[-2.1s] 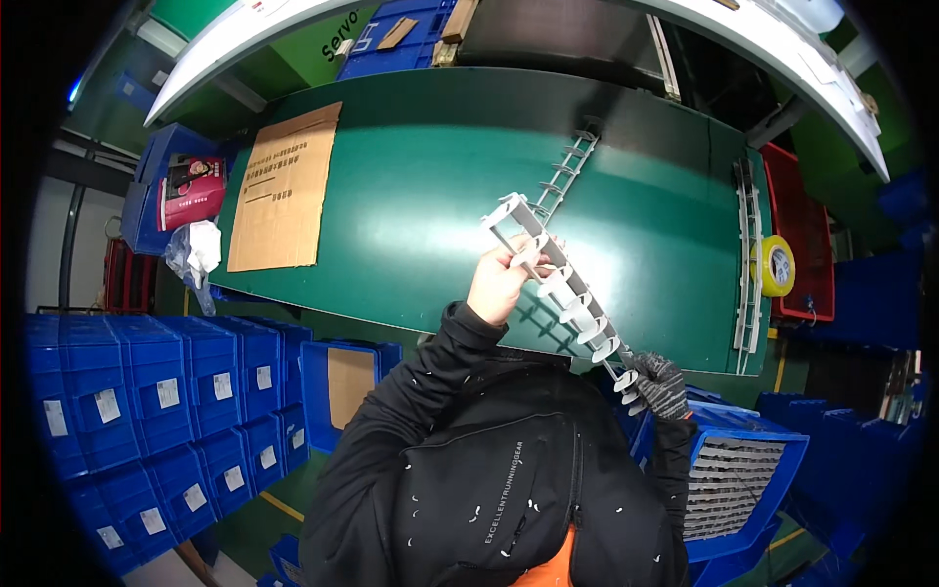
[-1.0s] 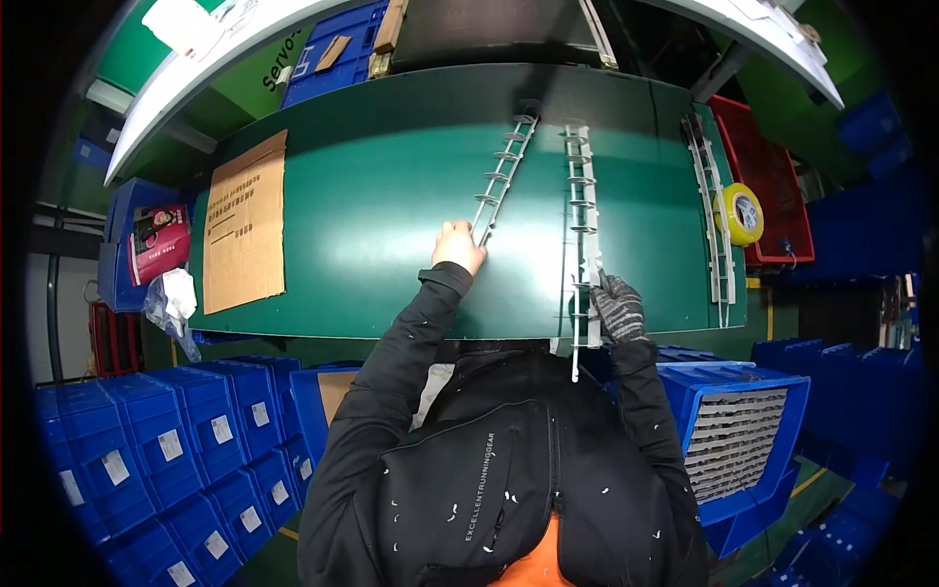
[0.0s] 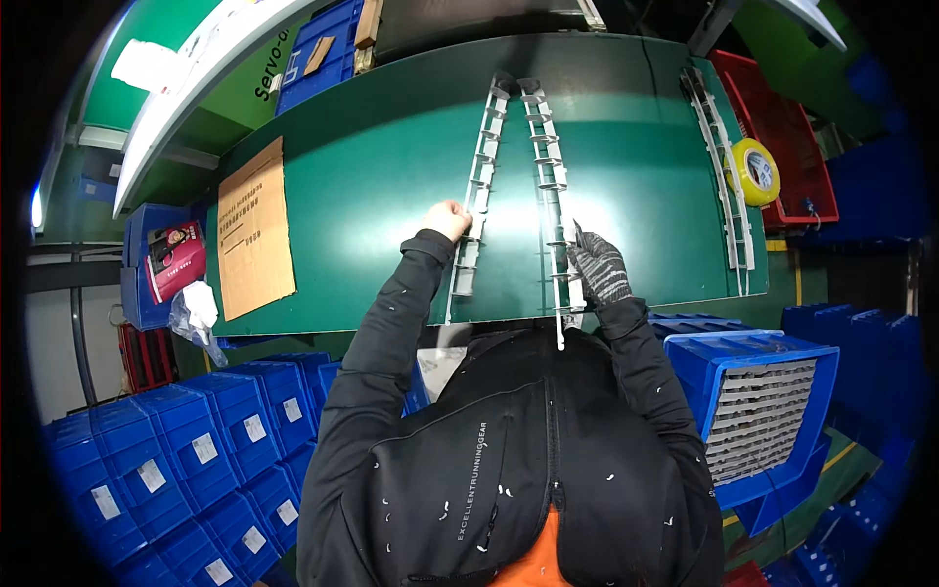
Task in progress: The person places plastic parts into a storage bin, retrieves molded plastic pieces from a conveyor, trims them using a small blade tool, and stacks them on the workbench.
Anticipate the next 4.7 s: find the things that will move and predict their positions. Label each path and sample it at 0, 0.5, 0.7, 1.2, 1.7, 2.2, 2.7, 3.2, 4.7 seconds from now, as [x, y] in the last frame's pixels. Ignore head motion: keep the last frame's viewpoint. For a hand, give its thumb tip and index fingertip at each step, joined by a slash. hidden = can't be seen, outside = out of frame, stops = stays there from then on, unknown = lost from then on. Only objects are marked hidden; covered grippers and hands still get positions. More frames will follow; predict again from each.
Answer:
gray ladder-like plastic part: [555, 194] [550, 207] [548, 211] [576, 197] [536, 178] [605, 142] [710, 156] [722, 167] [722, 167]
gray ladder-like plastic part: [477, 194] [515, 207] [512, 211] [516, 198] [525, 173] [599, 141] [704, 155] [715, 168] [715, 168]
small dark blade tool: [578, 230] [569, 222] [564, 224] [600, 208] hidden hidden hidden hidden [657, 253]
left hand: [466, 220]/[459, 220] [500, 222]/[511, 216] [493, 224]/[505, 220] [499, 217]/[508, 215] [525, 221]/[520, 217] [629, 142]/[604, 134] [740, 156]/[717, 144] [553, 64]/[530, 56] [513, 234]/[483, 187]
right hand: [572, 247]/[570, 245] [555, 245]/[547, 236] [550, 246]/[542, 235] [578, 231]/[576, 219] [549, 246]/[558, 221] [605, 254]/[607, 229] [660, 247]/[656, 250] [657, 236]/[657, 245] [641, 253]/[634, 259]

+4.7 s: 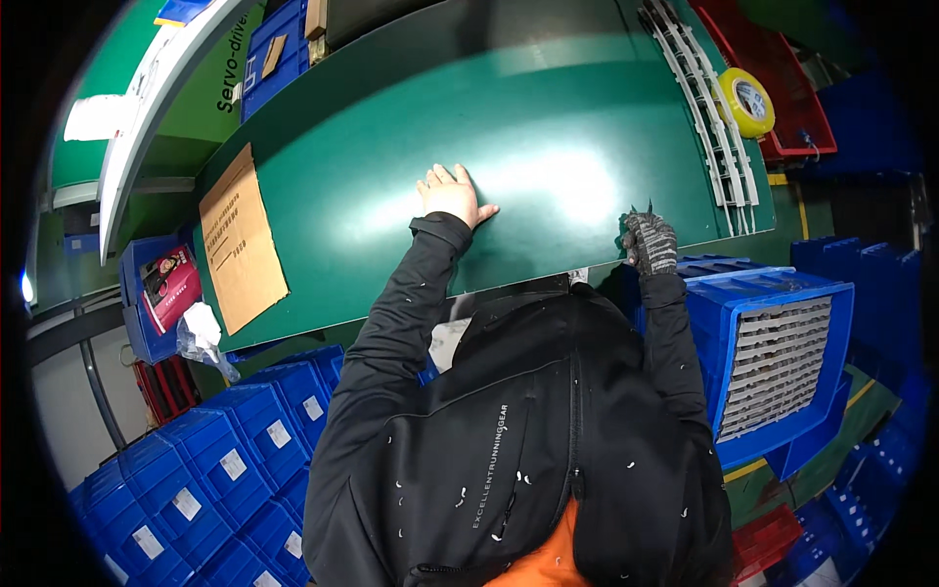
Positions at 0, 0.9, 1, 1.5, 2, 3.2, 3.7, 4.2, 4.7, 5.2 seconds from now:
gray ladder-like plastic part: hidden hidden hidden outside outside outside [544, 94] [445, 134] [552, 152] [420, 284]
gray ladder-like plastic part: hidden hidden hidden hidden outside outside [479, 150] stops
small dark blade tool: [650, 210] [656, 218] [651, 216] [660, 211] hidden hidden [663, 176] [584, 190] [557, 92] [548, 157]
left hand: [493, 210]/[454, 166] [361, 318]/[325, 287] [328, 375]/[308, 381] [307, 216]/[287, 188] [382, 7]/outside outside [486, 163]/[485, 153] [442, 169]/[416, 156] [479, 276]/[458, 233] [449, 278]/[483, 256]
right hand: [632, 212]/[626, 219] [637, 224]/[635, 226] [632, 226]/[629, 227] [641, 215]/[637, 219] [663, 192]/[659, 195] [681, 167]/[670, 177] [653, 185]/[646, 184] [580, 207]/[568, 213] [543, 123]/[532, 109] [507, 191]/[500, 189]

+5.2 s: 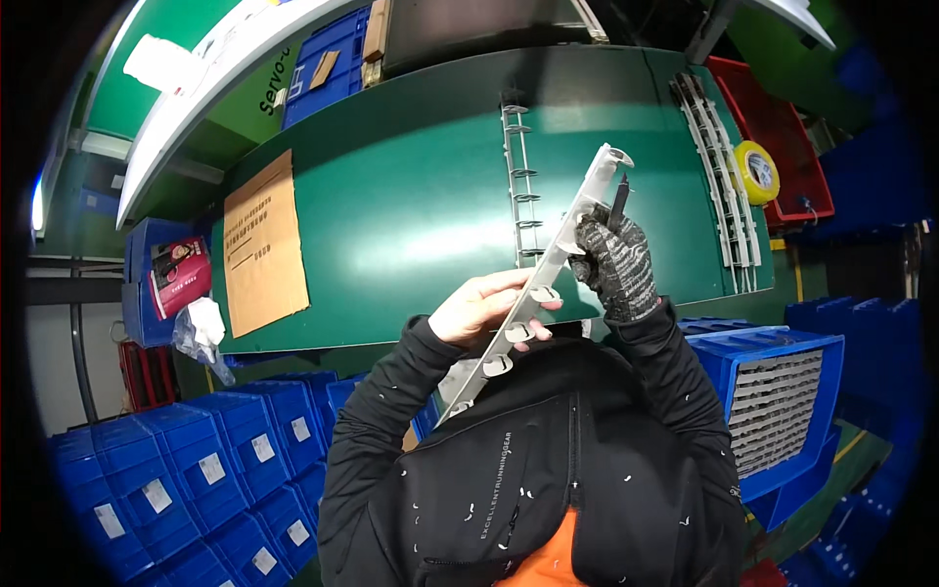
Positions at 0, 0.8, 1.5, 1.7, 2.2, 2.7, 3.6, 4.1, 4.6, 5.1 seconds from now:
gray ladder-like plastic part: [537, 283] [501, 276] [508, 270] [504, 268] [491, 280] [532, 287] [564, 267] [514, 247] [557, 259] [536, 254]
small dark blade tool: [619, 201] [555, 243] [547, 279] [542, 288] [564, 255] [574, 250] [593, 242] [628, 240] [612, 223] [622, 225]
left hand: [522, 293]/[547, 280] [496, 289]/[511, 283] [501, 277]/[516, 274] [498, 280]/[514, 268] [497, 283]/[509, 270] [515, 288]/[540, 293] [508, 312]/[528, 290] [493, 292]/[504, 292] [518, 302]/[522, 286] [523, 316]/[527, 307]
right hand: [583, 224]/[573, 222] [568, 256]/[577, 263] [561, 289]/[565, 285] [551, 290]/[557, 287] [578, 267]/[584, 264] [606, 227]/[579, 228] [611, 252]/[600, 242] [617, 252]/[609, 256] [586, 243]/[583, 242] [602, 248]/[594, 248]

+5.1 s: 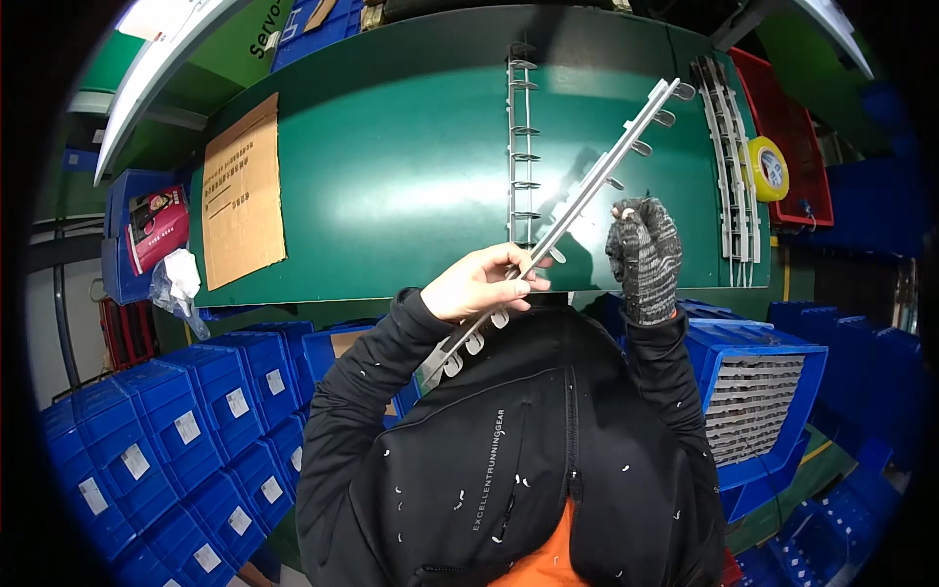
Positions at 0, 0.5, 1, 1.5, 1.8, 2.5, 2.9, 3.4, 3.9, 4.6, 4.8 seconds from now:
gray ladder-like plastic part: [565, 220] [549, 212] [599, 176] [563, 160] [582, 136] [614, 157] [597, 138] [495, 133] [434, 149] [485, 146] [485, 146]
gray ladder-like plastic part: [522, 156] [522, 156] [522, 156] [522, 156] [522, 156] [522, 156] [522, 156] [522, 156] [511, 143] [439, 158] [372, 189]
small dark blade tool: [647, 198] [563, 230] [619, 190] [544, 215] [548, 218] [639, 168] [624, 147] [501, 203] [504, 171] [514, 189] [518, 197]
left hand: [528, 285]/[532, 274] [535, 266]/[531, 250] [535, 261]/[538, 213] [507, 221]/[521, 231] [518, 216]/[526, 232] [522, 228]/[534, 230] [535, 240]/[544, 214] [455, 189]/[477, 189] [424, 204]/[436, 197] [361, 80]/[378, 77] [218, 66]/[248, 48]
right hand: [623, 219]/[613, 218] [582, 236]/[584, 234] [600, 203]/[592, 207] [564, 232]/[558, 225] [559, 239]/[558, 228] [615, 187]/[601, 186] [595, 163]/[587, 168] [516, 213]/[517, 211] [503, 187]/[522, 169] [525, 282]/[524, 251] [546, 267]/[542, 246]

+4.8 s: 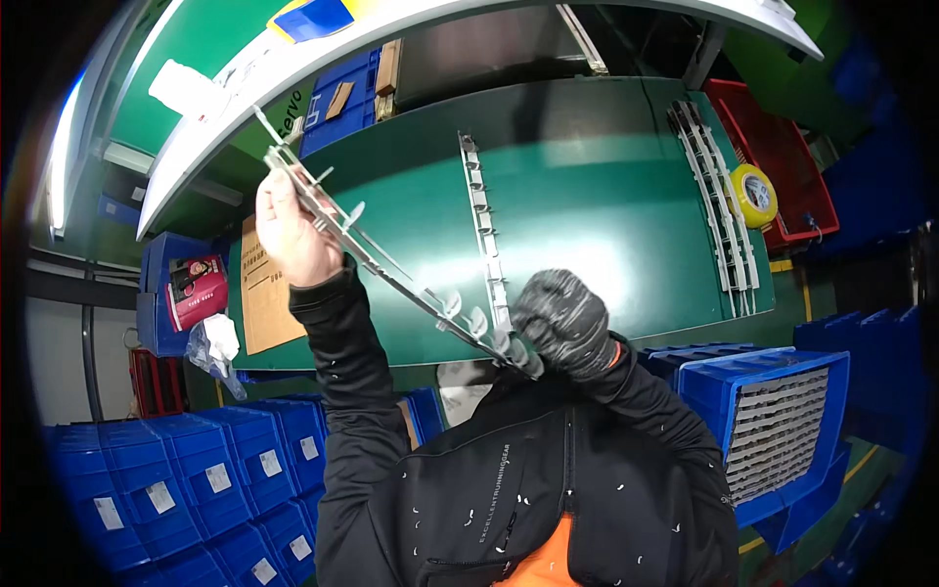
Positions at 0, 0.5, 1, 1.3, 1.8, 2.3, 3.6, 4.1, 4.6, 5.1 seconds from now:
gray ladder-like plastic part: [393, 271] [474, 328] [464, 351] [459, 356] [325, 300] [503, 264] [495, 296] [491, 300] [493, 298] [508, 287]
small dark blade tool: [511, 269] [517, 289] [522, 299] [589, 263] [574, 255] hidden [548, 267] [515, 296] [564, 274] [541, 254]
left hand: [277, 177]/[297, 166] [493, 258]/[503, 271] [505, 278]/[514, 289] [504, 285]/[513, 298] [195, 282]/[217, 316] [330, 282]/[359, 299] [488, 269]/[515, 285] [484, 270]/[510, 284] [496, 269]/[503, 287] [513, 267]/[504, 288]
right hand: [527, 321]/[522, 305] [523, 303]/[528, 294] [525, 312]/[527, 309] [583, 271]/[590, 266] [561, 270]/[552, 281] [626, 225]/[619, 232] [557, 278]/[561, 278] [524, 307]/[530, 301] [574, 289]/[566, 292] [550, 265]/[554, 268]

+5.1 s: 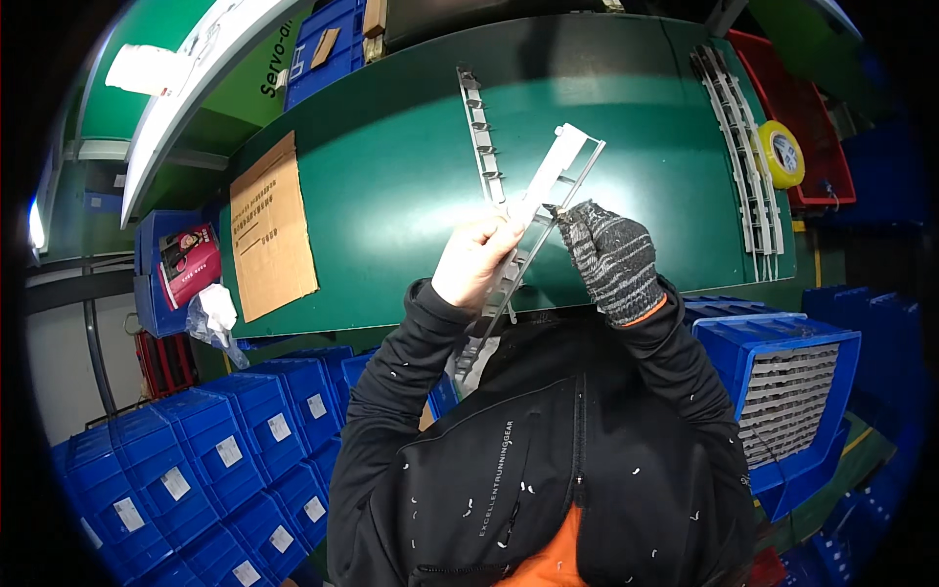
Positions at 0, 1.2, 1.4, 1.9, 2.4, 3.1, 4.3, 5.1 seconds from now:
gray ladder-like plastic part: [516, 252] [541, 260] [547, 252] [591, 228] [575, 171] [599, 169] [611, 167] [709, 163]
small dark blade tool: [555, 211] [585, 209] [605, 199] [589, 211] [572, 223] [577, 247] [620, 201] [728, 211]
left hand: [521, 227]/[511, 252] [545, 209]/[532, 213] [493, 195]/[491, 221] [488, 294]/[500, 290] [484, 259]/[489, 286] [524, 228]/[525, 260] [605, 262]/[599, 236] [665, 242]/[667, 221]
right hand: [566, 226]/[570, 228] [572, 227]/[572, 218] [589, 220]/[584, 218] [720, 163]/[704, 155] [589, 236]/[578, 231] [597, 255]/[594, 257] [604, 220]/[616, 201] [721, 226]/[722, 215]

